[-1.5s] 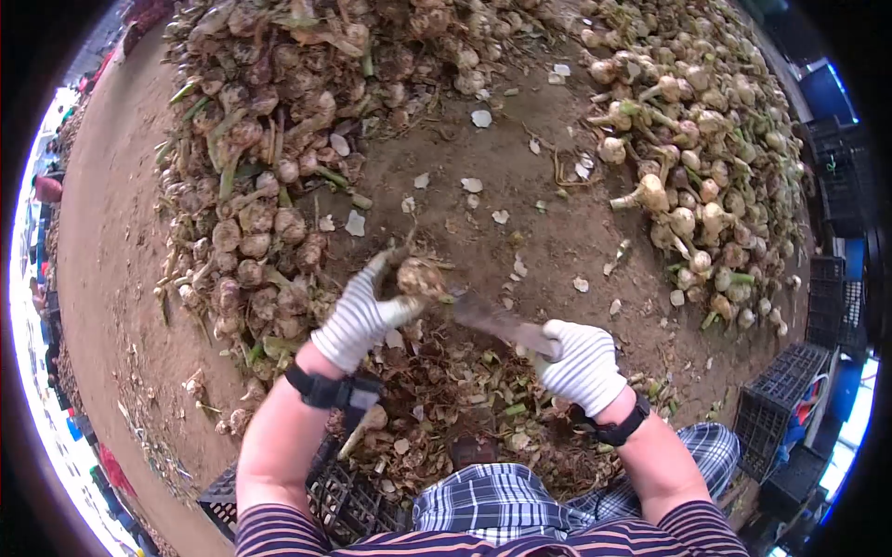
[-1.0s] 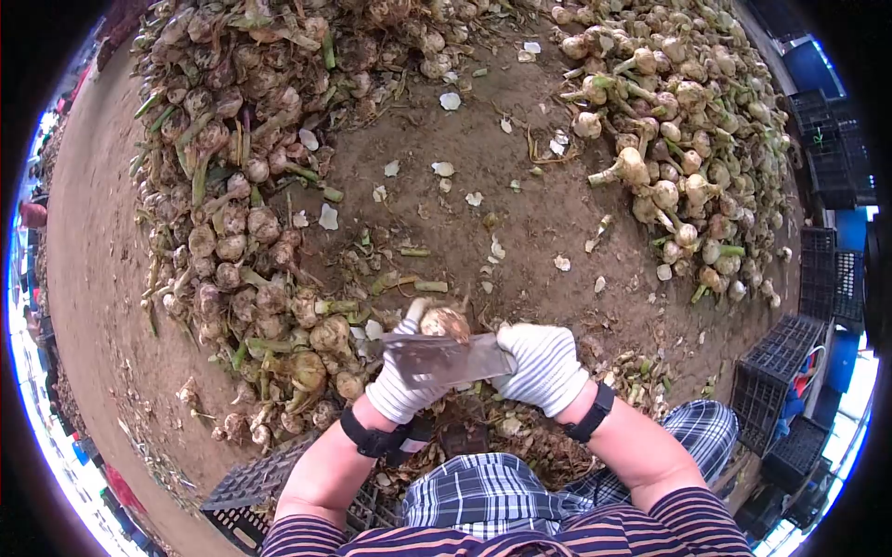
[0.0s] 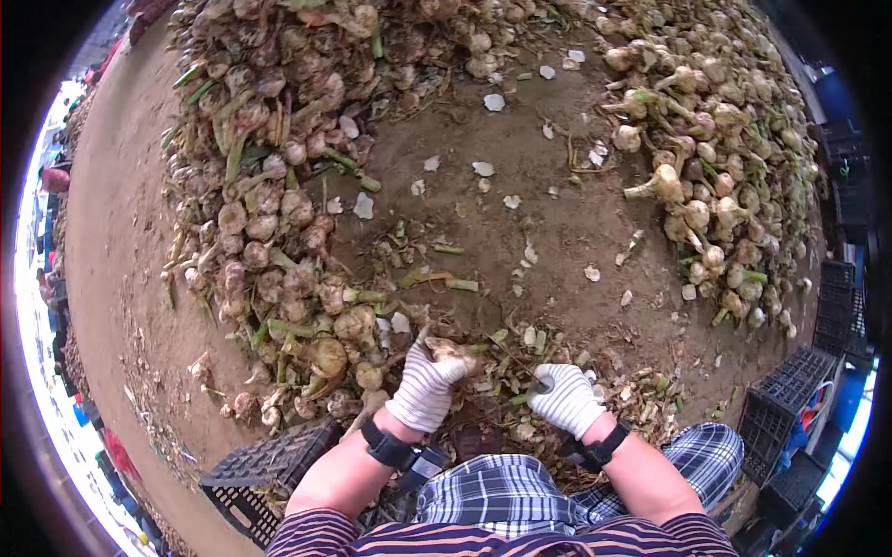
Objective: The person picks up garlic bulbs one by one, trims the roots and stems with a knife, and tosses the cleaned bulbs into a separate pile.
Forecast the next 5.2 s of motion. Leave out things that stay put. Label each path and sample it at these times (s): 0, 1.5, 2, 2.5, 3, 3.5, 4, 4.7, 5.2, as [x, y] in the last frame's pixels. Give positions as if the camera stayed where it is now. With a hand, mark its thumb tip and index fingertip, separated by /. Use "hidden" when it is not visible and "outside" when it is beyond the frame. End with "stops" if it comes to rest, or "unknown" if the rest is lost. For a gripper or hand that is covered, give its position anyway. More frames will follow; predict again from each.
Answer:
broad-bladed knife: [521, 375] [472, 353] [535, 309] [524, 332] [520, 318] [536, 345] [557, 304] [483, 336] [553, 309]
brownish garlic bulb: hidden [462, 316] [437, 312] [489, 380] [451, 307] [423, 272] hidden hidden hidden
brownish garlic bulb: hidden hidden [352, 251] [352, 251] [352, 251] [352, 251] [369, 252] [465, 296] [478, 304]
left hand: [470, 357]/[452, 326] [458, 319]/[472, 310] [474, 330]/[451, 292] [504, 367]/[483, 335] [464, 320]/[459, 295] [472, 298]/[458, 259] [383, 268]/[351, 249] [486, 329]/[465, 275] [495, 301]/[475, 269]
right hand: [535, 392]/[539, 387] [525, 361]/[529, 353] [559, 350]/[564, 341] [555, 359]/[561, 352] [536, 366]/[539, 365] [560, 384]/[563, 379] [563, 357]/[566, 355] [537, 349]/[541, 341] [576, 344]/[582, 340]

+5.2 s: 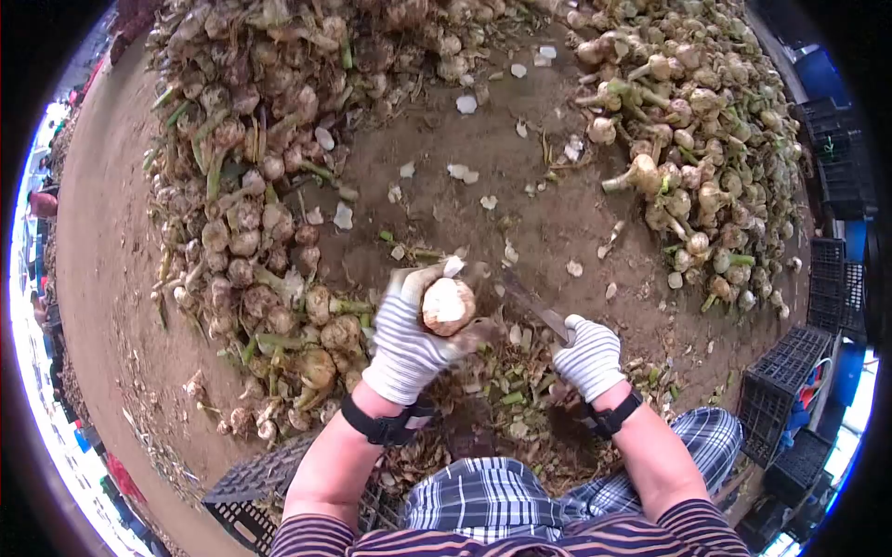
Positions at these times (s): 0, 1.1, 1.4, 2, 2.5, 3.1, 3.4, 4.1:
broad-bladed knife: [535, 306] [534, 338] [573, 306] [567, 299] [557, 293] [511, 284] [537, 275] [530, 299]
black plastic crate: [258, 490] [258, 490] [258, 490] [258, 490] [239, 535] [252, 515] [227, 504] [234, 495]
brownish garlic bulb: [447, 306] [501, 256] hidden hidden hidden hidden hidden hidden
left hand: [467, 302]/[449, 272] [515, 284]/[487, 201] [331, 251]/[313, 211] [146, 431]/[109, 409] [350, 500]/[323, 475] [316, 512]/[310, 501] [256, 495]/[248, 487] [358, 299]/[309, 273]
right hand: [561, 340]/[567, 336] [542, 370]/[543, 365] [575, 358]/[576, 357] [565, 356]/[566, 353] [565, 350]/[563, 346] [528, 334]/[525, 328] [547, 323]/[547, 321] [540, 355]/[538, 353]

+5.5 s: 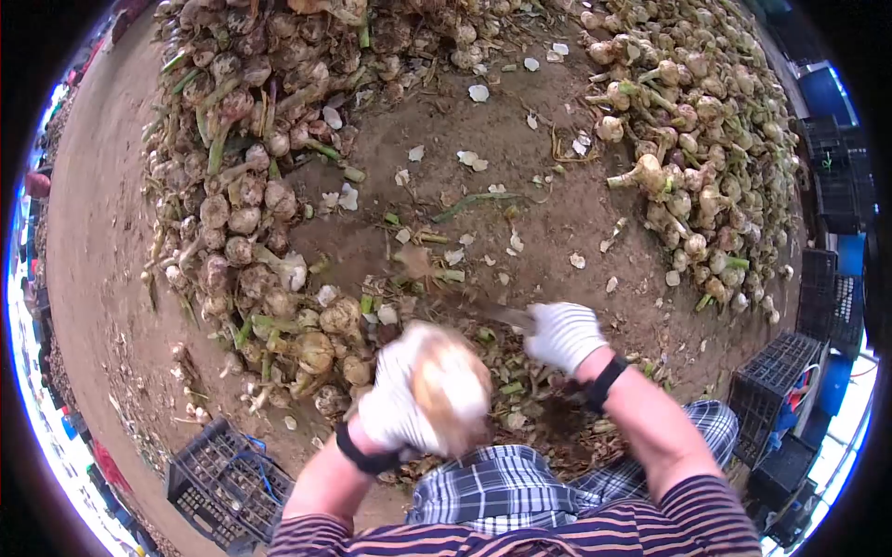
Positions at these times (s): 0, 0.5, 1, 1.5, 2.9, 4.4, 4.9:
broad-bladed knife: [502, 316] [511, 281] [488, 360] [551, 291] [550, 311] [553, 288] [461, 349]
garlic bulb with green stem: [450, 383] [407, 285] [405, 256] hidden hidden hidden hidden
large garlic bulb with green stem: hidden hidden hidden [339, 309] [438, 325] hidden hidden
white garlic bulb: hidden hidden hidden hidden hidden [273, 245] [443, 312]
left hand: [468, 434]/[456, 340] [395, 307]/[417, 272] [447, 286]/[479, 227] [379, 341]/[358, 289] [493, 380]/[471, 304] [313, 290]/[292, 254] [425, 281]/[461, 289]
right hand: [535, 336]/[536, 327] [499, 351]/[501, 348] [495, 404]/[496, 398] [544, 346]/[545, 344] [576, 331]/[579, 328] [542, 345]/[546, 343] [512, 358]/[517, 347]

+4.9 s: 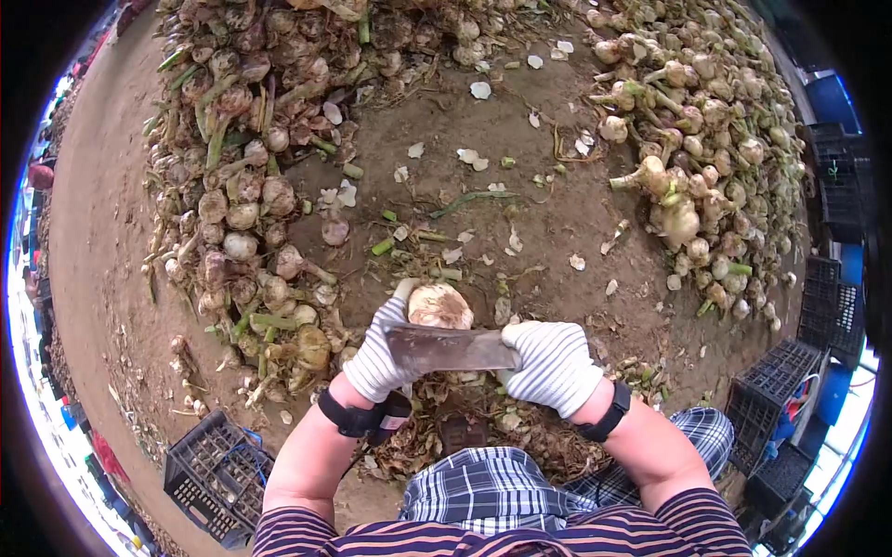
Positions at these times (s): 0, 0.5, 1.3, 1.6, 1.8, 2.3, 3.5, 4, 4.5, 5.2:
broad-bladed knife: [454, 350] [540, 310] [497, 358] [618, 310] [672, 369] hidden [527, 297] [482, 317] [500, 314] [521, 311]
white garlic bulb: [439, 311] [456, 366] [461, 238] [526, 230] [566, 226] [646, 220] stops
brownish garlic bulb: [334, 231] [334, 231] [334, 231] [339, 233] [343, 234] [351, 237] [440, 329] [411, 304] [415, 241] hidden
pinkish garlic bulb: [288, 262] [288, 262] [288, 262] [288, 262] [288, 262] [288, 262] [288, 262] [288, 262] [288, 262] [376, 234]
left hand: [419, 281]/[455, 289] [475, 399]/[470, 319] [508, 243]/[523, 205] [470, 257]/[485, 187] [352, 260]/[365, 218] [351, 253]/[334, 217] [476, 370]/[454, 311] [428, 327]/[427, 297] [470, 294]/[462, 220] [395, 255]/[373, 222]
right hand: [505, 360]/[511, 350] [555, 326]/[564, 319] [504, 402]/[503, 397] [597, 349]/[598, 353] [638, 357]/[641, 366] [633, 315]/[632, 318] [558, 327]/[561, 319] [507, 358]/[511, 351] [522, 364]/[523, 362] [539, 346]/[540, 339]

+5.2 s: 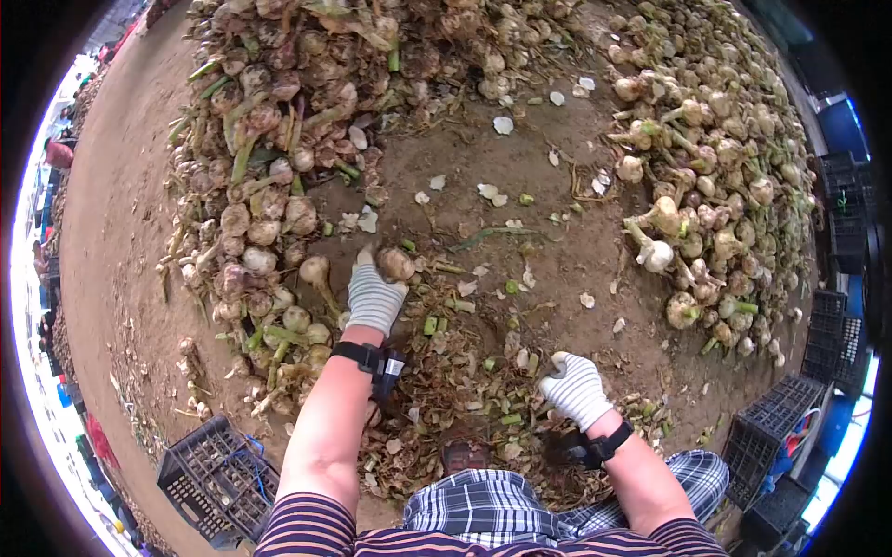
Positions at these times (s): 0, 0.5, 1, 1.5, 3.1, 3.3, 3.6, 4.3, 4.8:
broad-bladed knife: [530, 345] [482, 369] [536, 329] [504, 342] [543, 336] [497, 338] [459, 373] [542, 348] [550, 328]
pinkish garlic bulb: [394, 263] [466, 328] [452, 330] [465, 379] hidden hidden hidden hidden hidden
garlic bulb with green stem: [315, 270] [315, 270] [315, 270] [315, 270] [347, 263] [410, 292] [453, 335] [440, 352] [427, 329]
left hand: [412, 284]/[392, 250] [478, 354]/[467, 304] [480, 359]/[460, 304] [492, 410]/[477, 355] [371, 271]/[327, 256] [395, 275]/[399, 276] [457, 332]/[446, 308] [472, 365]/[454, 316] [435, 341]/[438, 315]
right hand: [545, 380]/[547, 373] [528, 381]/[530, 374] [558, 369]/[562, 363] [535, 379]/[537, 370] [551, 379]/[555, 376] [533, 366]/[534, 357] [510, 385]/[509, 372] [560, 378]/[564, 368] [552, 373]/[557, 369]

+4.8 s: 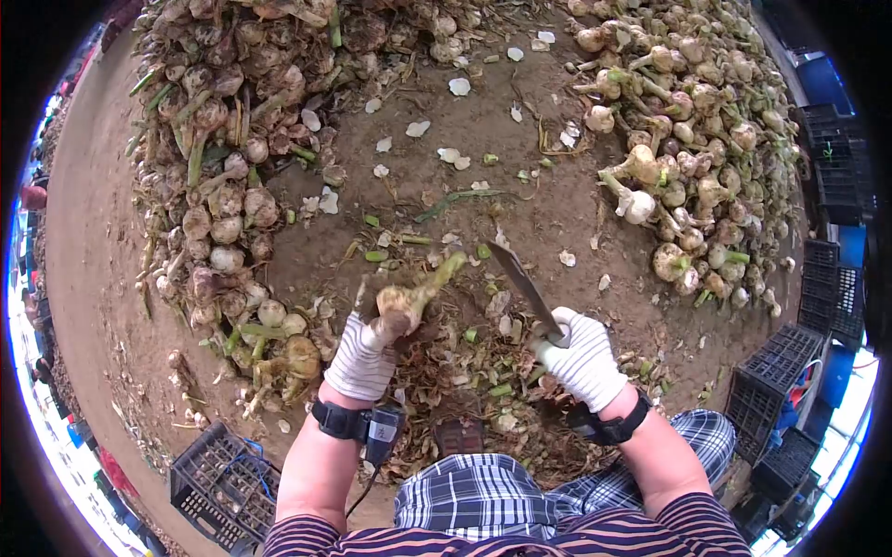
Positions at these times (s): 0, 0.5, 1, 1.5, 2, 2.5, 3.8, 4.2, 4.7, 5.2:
broad-bladed knife: [527, 291] [487, 325] [556, 287] [517, 288] [536, 283] [533, 279] [440, 328] [450, 338] [478, 295] [507, 314]
garlic bulb with green stem: [399, 306] [438, 329] [637, 239] stops
large yellow-brown garlic bulb: [301, 356] [301, 356] [301, 356] [306, 301] [294, 228] stops
small pinkish garlic bulb: hidden hidden hidden hidden hidden hidden [394, 295] [416, 315] [378, 299] hidden
left hand: [400, 318]/[403, 290] [446, 344]/[446, 324] [372, 394]/[333, 362] [319, 319]/[297, 313] [226, 387]/[231, 392] [262, 368]/[252, 365] [402, 318]/[390, 272] [442, 349]/[440, 317] [389, 311]/[376, 270] [364, 286]/[368, 278]
right hand: [534, 339]/[539, 334] [521, 355]/[522, 345] [562, 328]/[559, 328] [528, 332]/[526, 327] [540, 330]/[537, 325] [537, 327]/[537, 321] [497, 338]/[502, 330] [496, 334]/[504, 328] [506, 339]/[508, 331] [534, 348]/[534, 338]

